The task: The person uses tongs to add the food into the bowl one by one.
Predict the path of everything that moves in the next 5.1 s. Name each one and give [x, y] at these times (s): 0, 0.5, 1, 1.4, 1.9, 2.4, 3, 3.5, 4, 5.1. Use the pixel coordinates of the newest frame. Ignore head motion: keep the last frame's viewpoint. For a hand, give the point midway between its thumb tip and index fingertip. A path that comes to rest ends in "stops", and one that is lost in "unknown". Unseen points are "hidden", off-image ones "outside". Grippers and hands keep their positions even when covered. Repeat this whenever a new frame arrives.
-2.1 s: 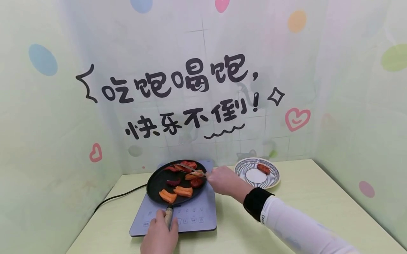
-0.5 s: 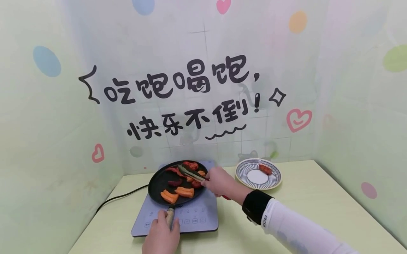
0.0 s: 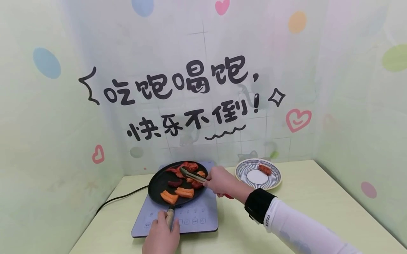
metal tongs with red handles: [205, 181] [212, 174] [238, 170] [267, 181] [289, 190] [288, 190] [285, 190] [286, 192] [284, 191] [257, 186]
reddish-brown chicken wing piece: [265, 169] [265, 169] [265, 169] [265, 169] [265, 169] [264, 170] [261, 168] [261, 167] [258, 164] [226, 156]
right hand: [200, 188] [207, 180] [231, 174] [259, 184] [283, 192] [282, 192] [279, 194] [280, 195] [278, 194] [250, 190]

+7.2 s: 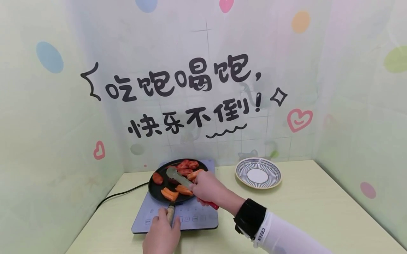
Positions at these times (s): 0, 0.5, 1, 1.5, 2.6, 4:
metal tongs with red handles: [191, 187] [191, 190] [198, 197] [217, 213] [273, 213] hidden
right hand: [186, 193] [186, 196] [191, 203] [211, 216] [266, 213] unknown

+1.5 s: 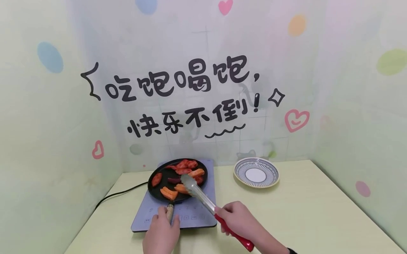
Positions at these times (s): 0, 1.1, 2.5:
metal tongs with red handles: [216, 211] [270, 211] hidden
right hand: [210, 214] [264, 211] unknown

